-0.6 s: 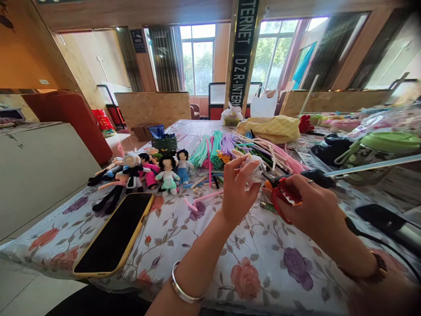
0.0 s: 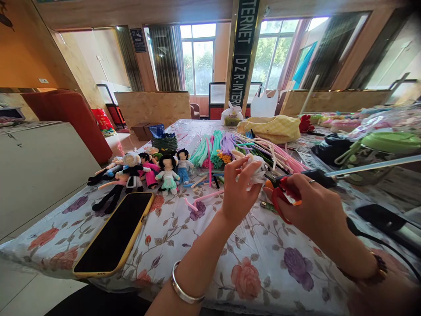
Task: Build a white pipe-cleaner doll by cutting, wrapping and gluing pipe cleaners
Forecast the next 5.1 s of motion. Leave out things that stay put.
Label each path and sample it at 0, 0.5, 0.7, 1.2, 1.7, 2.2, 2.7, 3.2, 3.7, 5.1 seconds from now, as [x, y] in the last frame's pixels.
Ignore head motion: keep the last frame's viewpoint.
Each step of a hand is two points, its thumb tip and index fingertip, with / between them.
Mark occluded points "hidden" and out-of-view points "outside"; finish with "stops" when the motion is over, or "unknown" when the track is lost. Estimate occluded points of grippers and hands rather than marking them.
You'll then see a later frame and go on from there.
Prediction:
left hand: [264, 177]/[262, 163] [265, 177]/[261, 163] [265, 177]/[260, 164] [266, 177]/[259, 163] [265, 177]/[259, 165] [263, 176]/[258, 167] [264, 179]/[257, 170] [259, 179]/[257, 172] [264, 176]/[255, 169] [260, 172]/[248, 159]
right hand: [271, 190]/[285, 190] [270, 190]/[286, 191] [272, 190]/[286, 191] [271, 190]/[286, 189] [271, 190]/[287, 194] [263, 194]/[287, 200] [263, 193]/[287, 201] [263, 192]/[282, 198] [269, 186]/[285, 195] [272, 183]/[284, 186]

